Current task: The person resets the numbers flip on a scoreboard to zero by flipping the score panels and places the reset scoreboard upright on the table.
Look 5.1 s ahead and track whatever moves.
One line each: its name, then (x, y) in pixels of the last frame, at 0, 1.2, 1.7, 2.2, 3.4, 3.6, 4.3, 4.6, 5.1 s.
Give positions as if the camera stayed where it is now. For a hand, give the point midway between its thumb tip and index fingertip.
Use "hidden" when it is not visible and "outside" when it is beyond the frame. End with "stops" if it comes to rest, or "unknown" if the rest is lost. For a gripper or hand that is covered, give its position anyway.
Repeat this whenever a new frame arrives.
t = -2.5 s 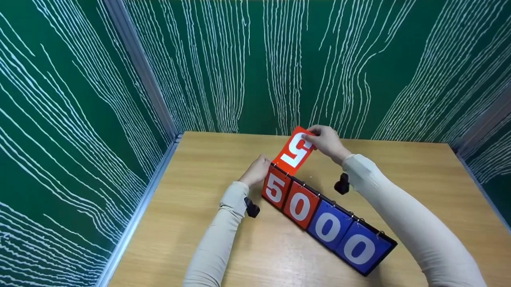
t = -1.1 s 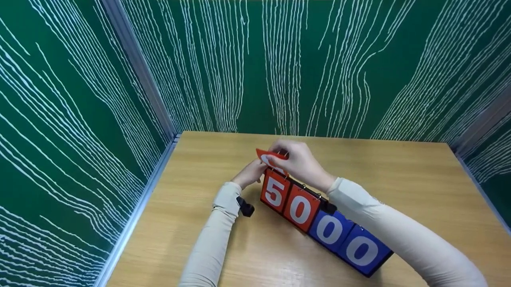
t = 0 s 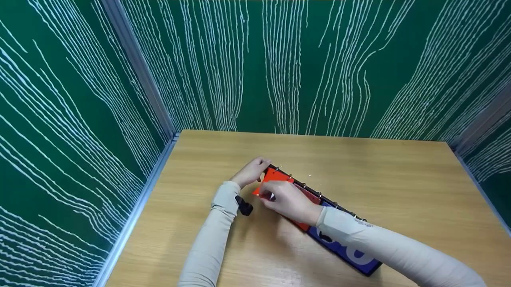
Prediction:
red number card (5/4): (271, 181) (274, 187) (276, 186) (275, 186) (274, 186) (275, 187) (275, 191) stops
right hand: (270, 197) (278, 201) (280, 203) (279, 206) (276, 205) (276, 206) (277, 207) (272, 206) (282, 163)

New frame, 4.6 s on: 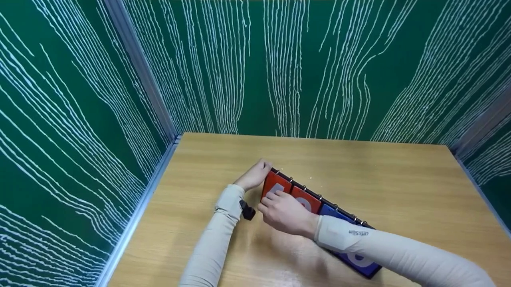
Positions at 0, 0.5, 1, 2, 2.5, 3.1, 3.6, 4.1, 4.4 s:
right hand: (273, 208) (283, 165) (293, 155) (291, 178) (293, 183) (296, 183) (298, 188) stops

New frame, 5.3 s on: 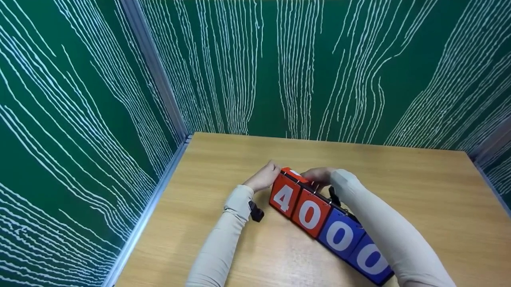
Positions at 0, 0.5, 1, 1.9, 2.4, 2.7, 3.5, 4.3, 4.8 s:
red number card (4/3): (295, 175) (301, 173) (303, 168) (304, 158) (300, 155) (298, 155) (288, 159) (278, 174) (277, 183)
right hand: (307, 183) (317, 170) (323, 160) (323, 144) (317, 139) (312, 141) (301, 150) (287, 174) (285, 192)

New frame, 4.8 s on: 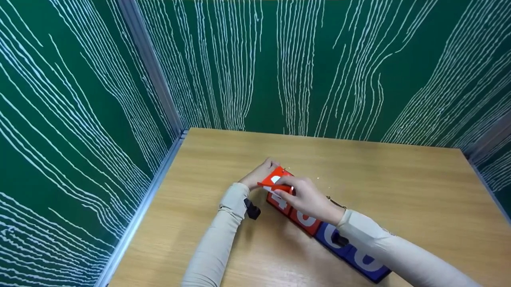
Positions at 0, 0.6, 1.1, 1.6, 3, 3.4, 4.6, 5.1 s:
red number card (4/3): (276, 180) (280, 189) (279, 189) (280, 190) (283, 189) stops
right hand: (284, 190) (285, 205) (286, 207) (288, 207) (290, 213) (287, 214) (309, 160) (304, 177)

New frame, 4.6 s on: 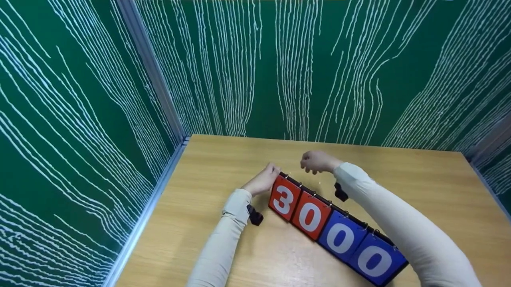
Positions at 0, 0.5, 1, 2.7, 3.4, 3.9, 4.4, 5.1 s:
right hand: (310, 165) (305, 182) unknown

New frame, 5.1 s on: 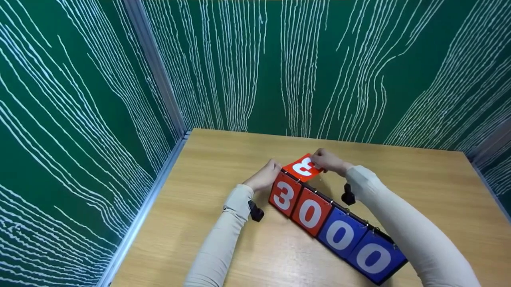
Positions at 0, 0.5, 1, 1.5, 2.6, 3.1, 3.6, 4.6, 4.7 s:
red number card (3/2): (303, 167) (306, 163) (307, 156) (304, 153) (280, 171) (277, 182) (278, 190) (283, 191) (283, 191)
right hand: (321, 157) (326, 149) (327, 140) (320, 136) (286, 173) (280, 195) (281, 207) (292, 207) (292, 208)

